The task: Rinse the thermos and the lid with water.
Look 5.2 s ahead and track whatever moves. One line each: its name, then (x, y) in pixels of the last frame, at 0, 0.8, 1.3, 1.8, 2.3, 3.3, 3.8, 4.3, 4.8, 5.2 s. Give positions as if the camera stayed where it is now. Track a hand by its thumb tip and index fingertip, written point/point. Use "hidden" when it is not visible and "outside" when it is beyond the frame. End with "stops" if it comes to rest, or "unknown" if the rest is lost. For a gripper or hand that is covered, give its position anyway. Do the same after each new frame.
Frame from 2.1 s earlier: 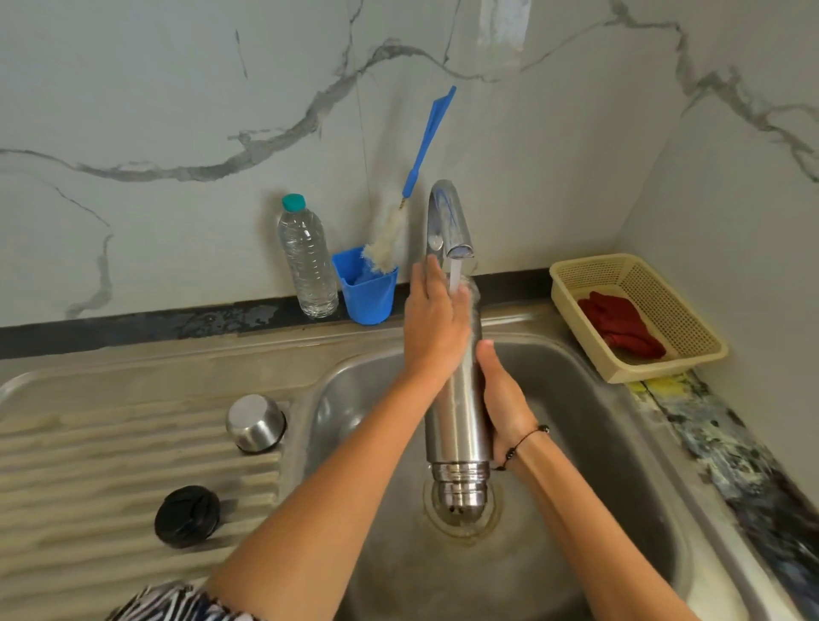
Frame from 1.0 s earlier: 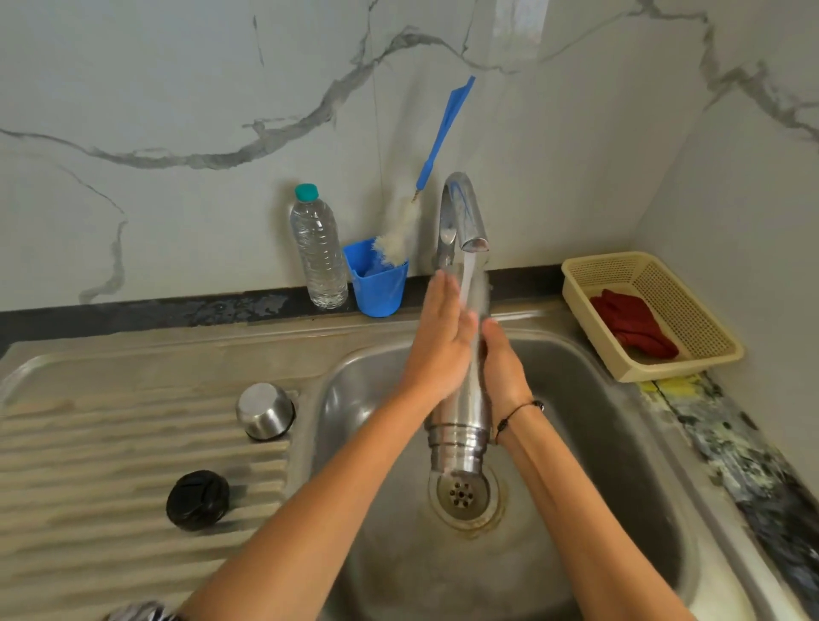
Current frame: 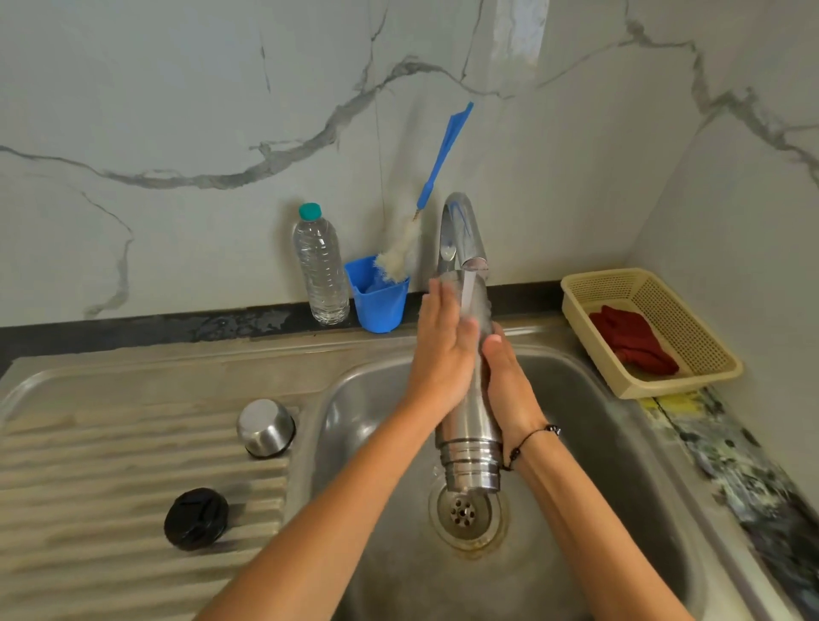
stainless steel thermos: (467, 380) (466, 386) (463, 359) (465, 377) (470, 364) (468, 370) (460, 393) (469, 369) (455, 389) (468, 357)
left hand: (475, 312)/(447, 275) (465, 284)/(436, 267) (469, 332)/(458, 289) (481, 295)/(447, 254) (478, 335)/(456, 294) (471, 320)/(437, 288) (434, 275)/(425, 280) (475, 308)/(446, 275) (436, 279)/(427, 285) (488, 364)/(466, 315)
right hand: (482, 330)/(484, 312) (482, 339)/(485, 318) (479, 322)/(451, 328) (483, 335)/(473, 333) (490, 328)/(467, 319) (486, 324)/(478, 309) (469, 337)/(468, 324) (488, 323)/(468, 311) (465, 339)/(472, 317) (487, 320)/(465, 309)

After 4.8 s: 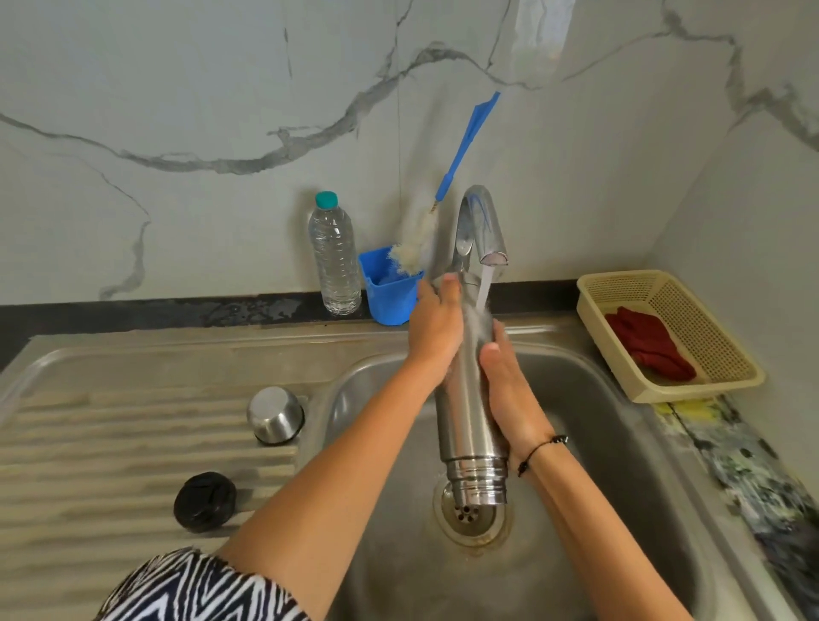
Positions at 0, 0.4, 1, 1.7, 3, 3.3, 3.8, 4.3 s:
stainless steel thermos: (467, 385) (482, 354) (478, 370) (470, 381) (488, 342) (472, 378) (483, 373) (475, 401)
left hand: (452, 273)/(442, 280) (504, 361)/(483, 311) (485, 284)/(455, 247) (473, 272)/(449, 247) (498, 360)/(469, 308) (492, 296)/(456, 250) (495, 319)/(463, 276) (477, 263)/(462, 281)
right hand: (480, 335)/(487, 314) (503, 317)/(481, 305) (499, 323)/(475, 330) (492, 332)/(463, 342) (512, 304)/(476, 327) (498, 321)/(464, 338) (505, 323)/(472, 333) (496, 357)/(461, 379)

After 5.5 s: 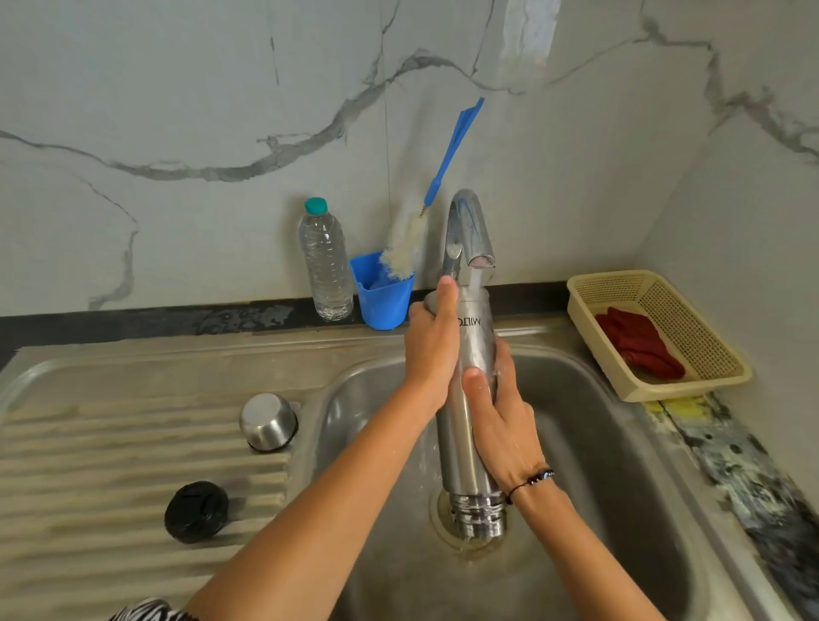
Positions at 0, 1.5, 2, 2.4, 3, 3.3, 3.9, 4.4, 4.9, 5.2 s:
stainless steel thermos: (468, 407) (484, 398) (488, 392) (475, 395) (489, 392) (484, 387) (487, 398) (483, 389) (489, 386) (490, 378)
left hand: (445, 273)/(448, 302) (436, 275)/(475, 295) (478, 276)/(474, 300) (433, 275)/(460, 294) (447, 274)/(475, 294) (481, 259)/(485, 292) (448, 276)/(478, 300) (462, 296)/(479, 297) (469, 284)/(472, 291) (472, 272)/(491, 280)
right hand: (467, 363)/(498, 328) (498, 333)/(481, 331) (507, 327)/(497, 319) (490, 334)/(480, 326) (518, 325)/(485, 352) (510, 322)/(481, 341) (520, 319)/(465, 343) (526, 325)/(490, 346) (515, 313)/(488, 339) (514, 307)/(484, 335)

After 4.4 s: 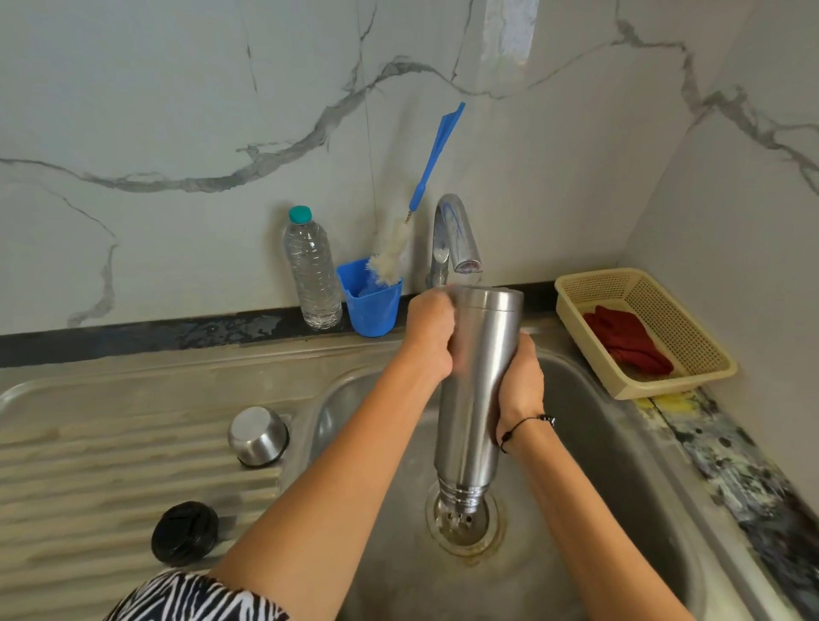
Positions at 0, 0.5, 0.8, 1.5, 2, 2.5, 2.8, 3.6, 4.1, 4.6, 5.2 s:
stainless steel thermos: (475, 394) (481, 391) (481, 383) (485, 375) (481, 398) (483, 395) (469, 401) (507, 275) (512, 276) (493, 273) (499, 269)
left hand: (450, 301)/(468, 302) (457, 289)/(460, 296) (459, 277)/(479, 284) (479, 277)/(478, 306) (469, 318)/(484, 291) (484, 299)/(493, 278) (468, 304)/(476, 293) (479, 366)/(435, 313) (489, 375)/(476, 342) (478, 364)/(442, 322) (457, 367)/(423, 312)
right hand: (516, 328)/(480, 350) (504, 317)/(478, 343) (502, 310)/(474, 340) (517, 313)/(492, 355) (514, 329)/(488, 344) (526, 324)/(505, 338) (501, 317)/(471, 346) (505, 236)/(508, 251) (527, 232)/(509, 254) (459, 279)/(486, 279) (464, 276)/(487, 277)

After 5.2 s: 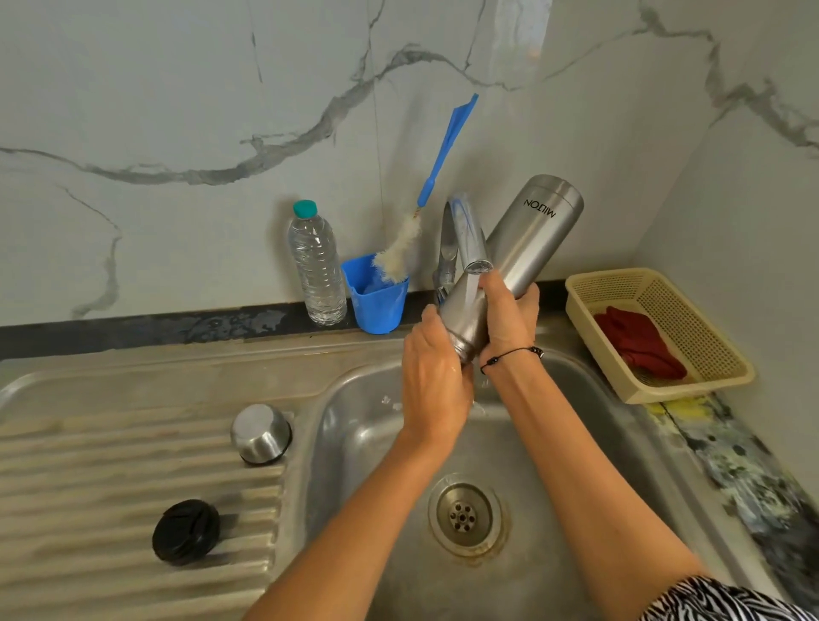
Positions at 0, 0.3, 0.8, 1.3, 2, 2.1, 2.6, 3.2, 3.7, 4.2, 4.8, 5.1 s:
stainless steel thermos: (509, 269) (506, 268) (516, 270) (505, 260) (500, 267) (499, 265) (511, 272) (514, 270) (521, 268) (512, 296) (468, 398) (468, 371)
left hand: (464, 368)/(429, 311) (482, 387)/(470, 348) (445, 316)/(439, 298) (458, 328)/(468, 335) (440, 331)/(467, 350) (428, 326)/(470, 345) (460, 345)/(442, 318) (427, 328)/(457, 349) (446, 339)/(470, 349) (433, 378)/(421, 347) (458, 344)/(459, 334) (459, 351)/(451, 321)
right hand: (473, 276)/(496, 277) (475, 281)/(494, 275) (482, 276)/(494, 274) (477, 266)/(481, 267) (474, 273)/(472, 272) (476, 270)/(469, 270) (481, 280)/(496, 275) (483, 287)/(495, 263) (490, 286)/(504, 260) (482, 299)/(501, 285) (445, 428)/(474, 369) (450, 411)/(475, 341)

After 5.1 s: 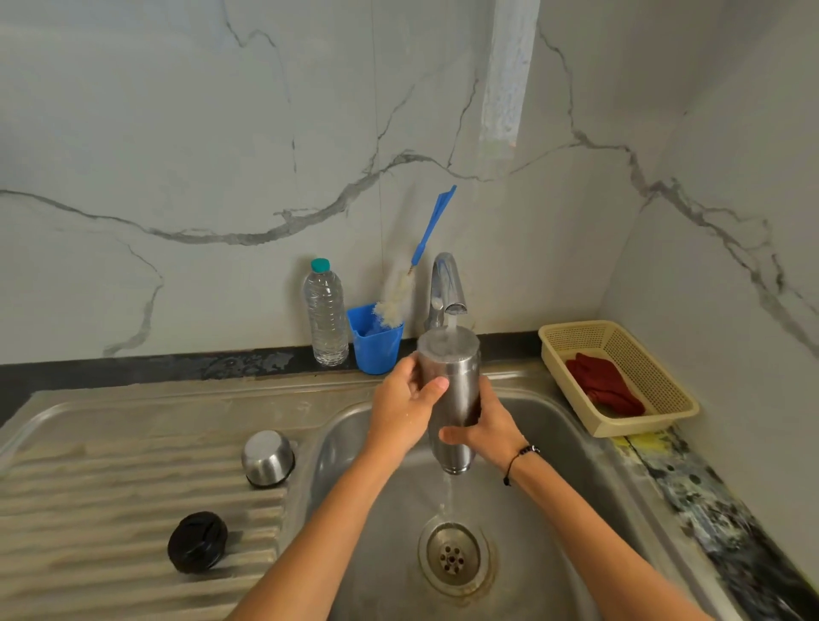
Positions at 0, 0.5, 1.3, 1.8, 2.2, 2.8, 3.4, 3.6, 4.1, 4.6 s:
stainless steel thermos: (452, 398) (430, 389) (328, 489) outside outside outside outside outside outside hidden
black thermos lid: (197, 542) (197, 542) (197, 542) (197, 542) (197, 542) (197, 542) (197, 542) (199, 519) (405, 404) (428, 373)
left hand: (443, 378)/(437, 355) (420, 413)/(404, 367) (276, 497)/(289, 464) outside outside outside (219, 566)/(211, 519) (216, 542)/(219, 498) (405, 377)/(405, 387) (411, 358)/(427, 370)
right hand: (436, 434)/(458, 375) (419, 440)/(437, 371) (349, 544)/(345, 472) outside outside outside (297, 545)/(280, 514) (331, 537)/(317, 515) (431, 425)/(419, 396) (430, 359)/(448, 368)

